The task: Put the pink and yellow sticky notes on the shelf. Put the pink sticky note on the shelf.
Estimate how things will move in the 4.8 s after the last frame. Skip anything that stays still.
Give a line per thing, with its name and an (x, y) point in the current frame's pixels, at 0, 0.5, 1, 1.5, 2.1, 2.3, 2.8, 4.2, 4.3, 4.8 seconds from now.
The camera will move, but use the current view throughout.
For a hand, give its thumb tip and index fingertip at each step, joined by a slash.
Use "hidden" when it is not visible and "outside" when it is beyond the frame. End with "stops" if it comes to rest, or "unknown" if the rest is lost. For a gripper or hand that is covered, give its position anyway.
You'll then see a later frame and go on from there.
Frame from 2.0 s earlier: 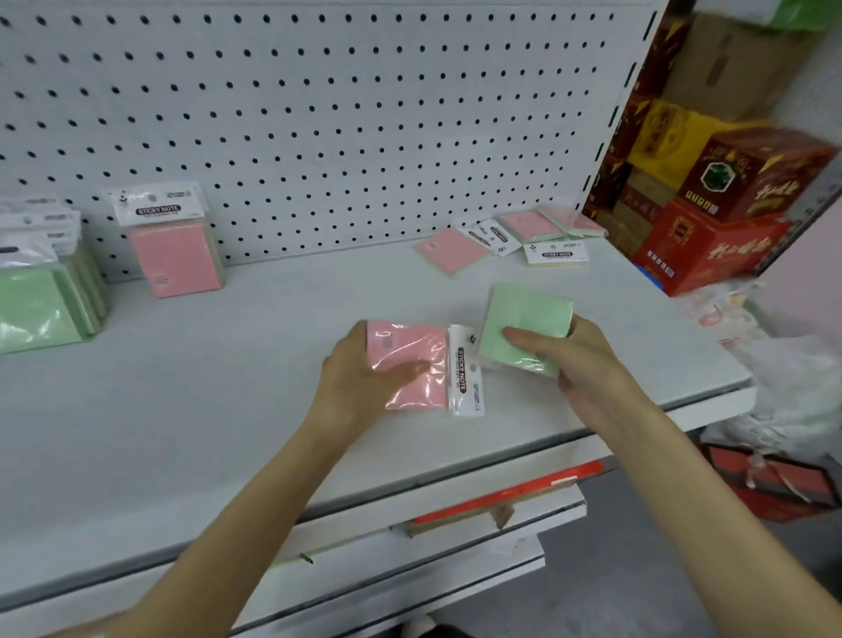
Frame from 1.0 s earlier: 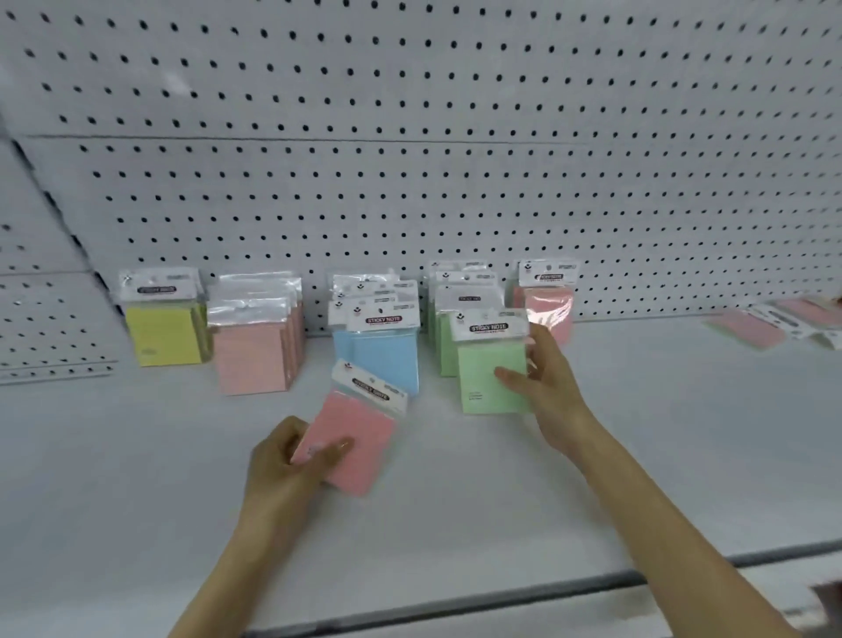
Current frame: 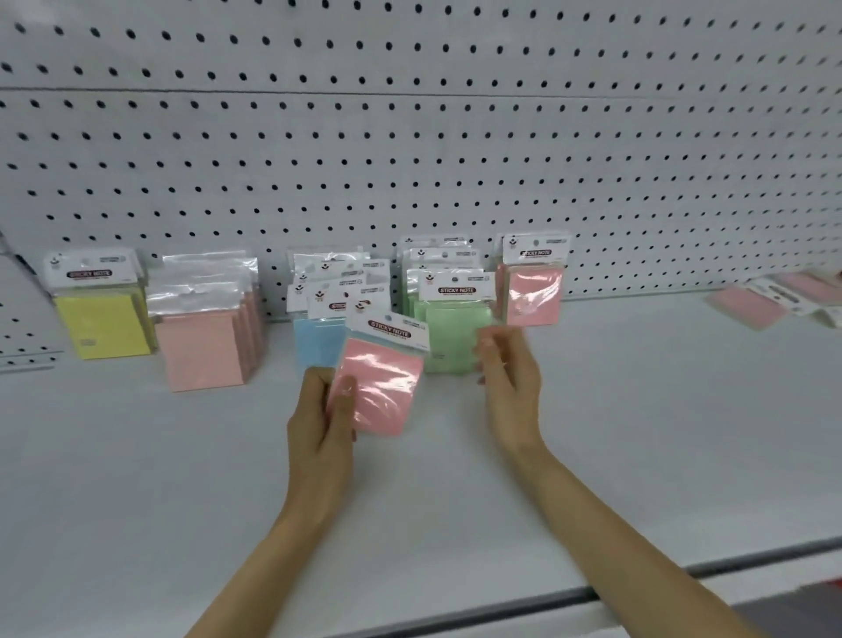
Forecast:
pink sticky note pack: (382, 372) (549, 309) (534, 293) stops
pink sticky note pack: (756, 304) (756, 304) (756, 304) (756, 304) (756, 304) (756, 304) (765, 340) (778, 390) (766, 387) (601, 407)
yellow sticky note pack: outside outside outside outside outside outside outside outside outside (645, 385)
left hand: (345, 378)/(346, 400) (479, 352)/(474, 337) (483, 357)/(470, 332) (483, 362)/(464, 336) (724, 310)/(673, 282) (808, 326)/(738, 298) (812, 366)/(758, 349) (789, 391)/(775, 390) (773, 389)/(768, 387) (655, 421)/(613, 401)
right hand: (483, 336)/(478, 333) (556, 332)/(562, 313) (540, 311)/(555, 303) (543, 306)/(572, 298) outside outside outside outside outside (671, 353)/(662, 346)

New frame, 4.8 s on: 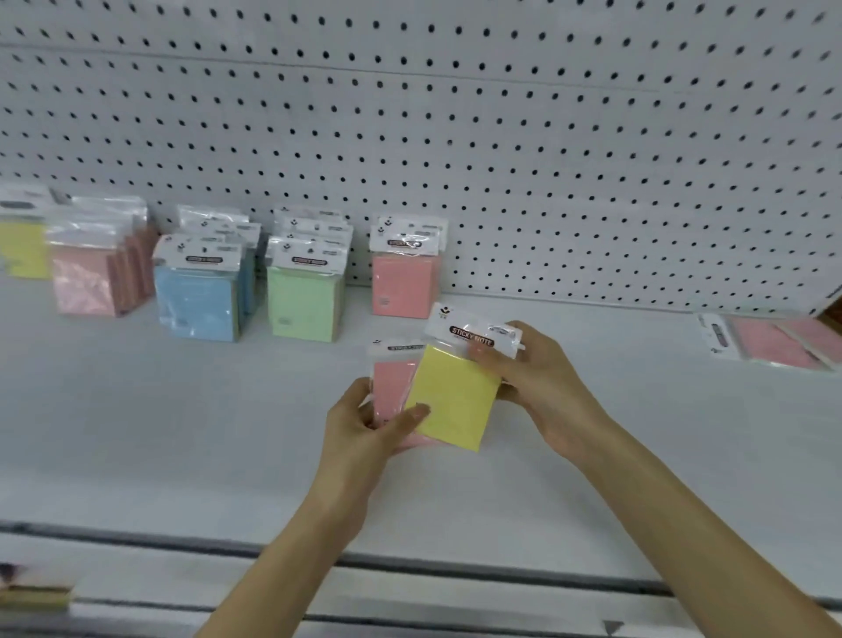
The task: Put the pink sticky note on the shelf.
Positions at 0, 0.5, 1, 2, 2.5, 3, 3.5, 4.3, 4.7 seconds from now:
pink sticky note pack: (397, 391) (325, 347) (401, 297) (408, 286) (411, 286) (412, 284) (420, 284) stops
yellow sticky note pack: (460, 380) (402, 343) (485, 334) (483, 313) (489, 311) (484, 314) (423, 344) (36, 354) (26, 294)
left hand: (431, 412)/(409, 387) (322, 342)/(316, 319) (387, 300)/(386, 278) (399, 272)/(398, 237) (404, 271)/(402, 241) (401, 271)/(402, 229) (406, 368)/(394, 346) outside outside
right hand: (467, 348)/(474, 342) (395, 352)/(400, 319) (483, 338)/(490, 315) (481, 316)/(497, 296) (488, 313)/(502, 296) (484, 318)/(496, 299) (426, 350)/(427, 313) outside outside

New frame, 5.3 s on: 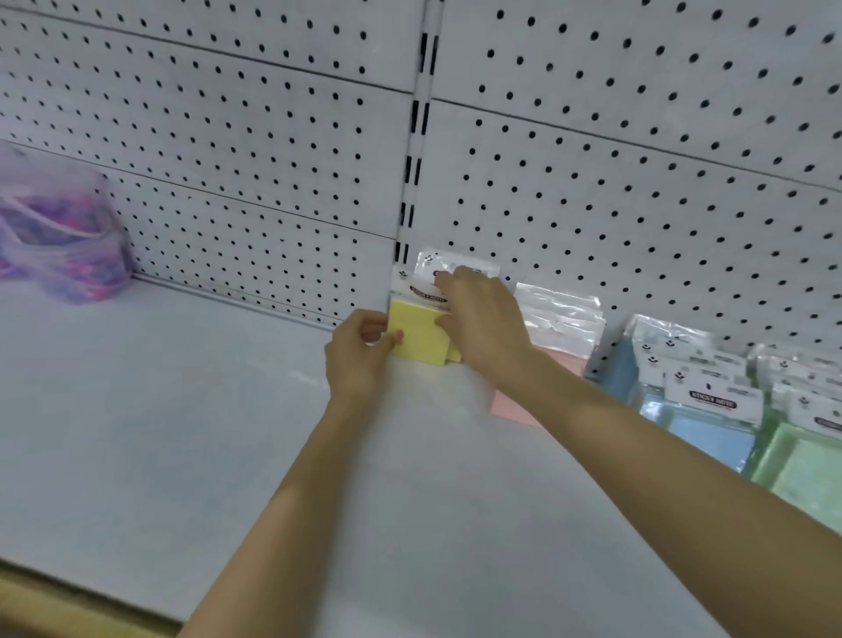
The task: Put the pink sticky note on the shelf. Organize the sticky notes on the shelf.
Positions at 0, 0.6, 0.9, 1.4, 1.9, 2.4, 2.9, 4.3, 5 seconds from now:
yellow sticky note pack: (421, 320) (442, 321) stops
left hand: (398, 335)/(392, 323) (406, 323)/(375, 301) (507, 296)/(495, 257) outside outside outside outside outside outside/(830, 538)
right hand: (446, 309)/(446, 294) (479, 320)/(482, 258) (638, 318)/(637, 253) outside outside outside outside outside outside

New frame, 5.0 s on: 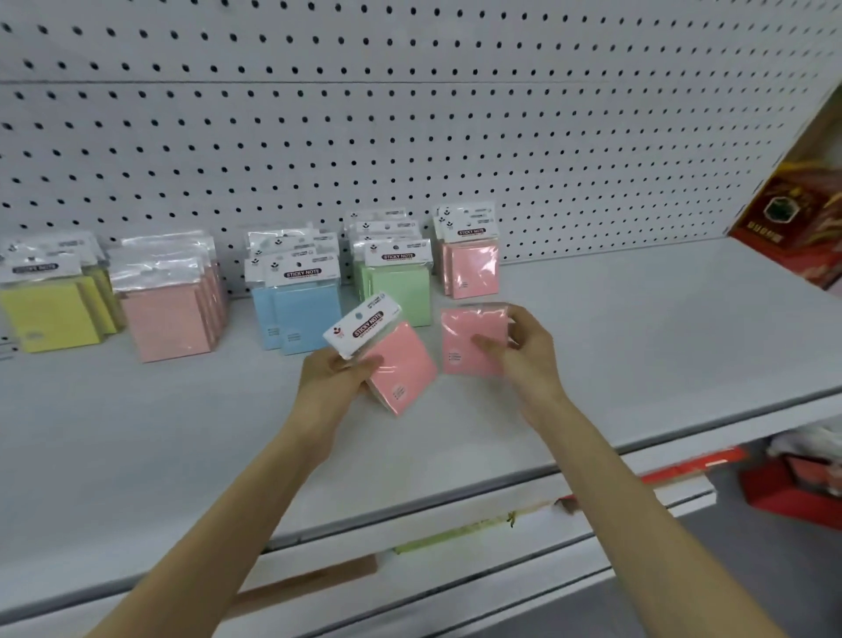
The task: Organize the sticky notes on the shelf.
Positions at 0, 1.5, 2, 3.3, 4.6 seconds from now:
pink sticky note pack: (385, 357) (424, 303) (479, 292) (474, 270) (453, 268)
pink sticky note pack: (474, 339) (510, 257) (550, 230) (550, 230) hidden
left hand: (377, 361)/(371, 332) (426, 313)/(410, 291) (474, 301)/(470, 273) (462, 302)/(448, 263) outside
right hand: (475, 336)/(484, 312) (489, 272)/(515, 235) (495, 280)/(494, 260) (494, 270)/(506, 246) (52, 374)/(50, 331)

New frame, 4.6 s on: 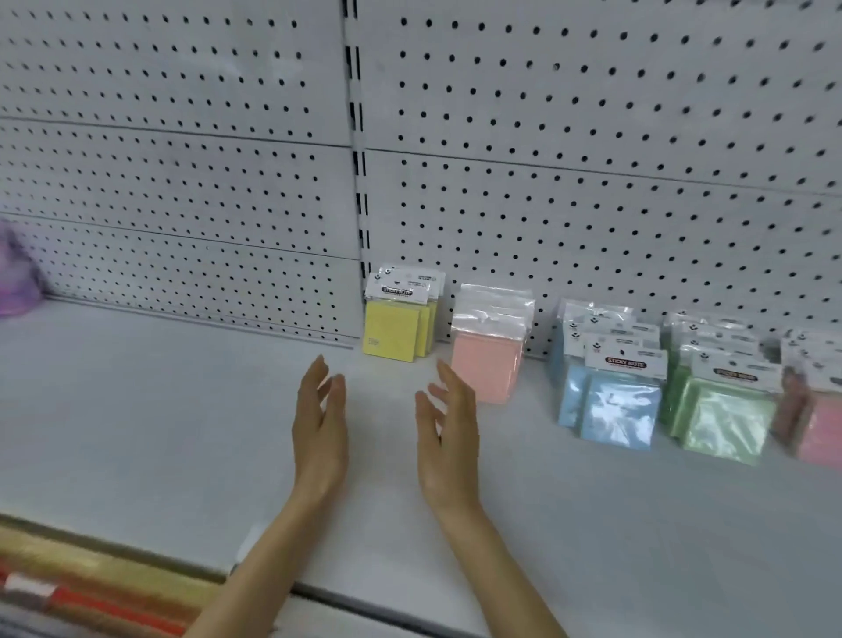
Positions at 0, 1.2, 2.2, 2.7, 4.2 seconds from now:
stack of yellow sticky note packs: (416, 309) (413, 310) (404, 306) stops
left hand: (338, 380)/(326, 352) (368, 321)/(370, 299) (373, 323)/(374, 296) (367, 324)/(368, 304) (476, 338)/(478, 328)
right hand: (422, 395)/(432, 359) (398, 330)/(435, 310) (412, 325)/(425, 312) (451, 357)/(475, 323) (509, 340)/(522, 323)

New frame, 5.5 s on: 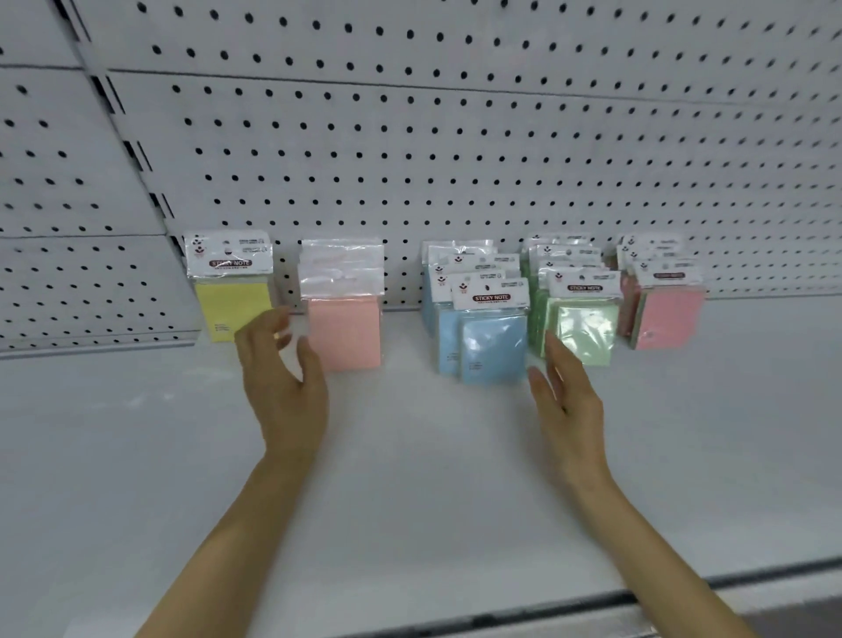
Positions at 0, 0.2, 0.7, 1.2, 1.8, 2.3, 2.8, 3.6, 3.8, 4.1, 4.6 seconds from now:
stack of blue sticky note packs: (479, 316) (479, 316) (472, 319) (471, 317) (466, 307) (463, 307) (463, 307) (460, 306) (462, 305) (456, 308) (504, 300)
left hand: (300, 341)/(287, 310) (430, 373)/(411, 321) (458, 320)/(443, 294) (468, 328)/(448, 290) (466, 319)/(438, 273) (458, 289)/(443, 271) (460, 326)/(442, 279) (452, 324)/(440, 286) (451, 328)/(428, 283) (439, 338)/(410, 299) (548, 355)/(539, 322)
right hand: (530, 372)/(546, 328) (510, 360)/(531, 323) (484, 356)/(508, 316) (473, 326)/(504, 294) (466, 342)/(485, 291) (471, 346)/(469, 293) (460, 347)/(466, 299) (497, 327)/(523, 276) (593, 335)/(622, 291) (582, 329)/(602, 295) (574, 331)/(584, 299)

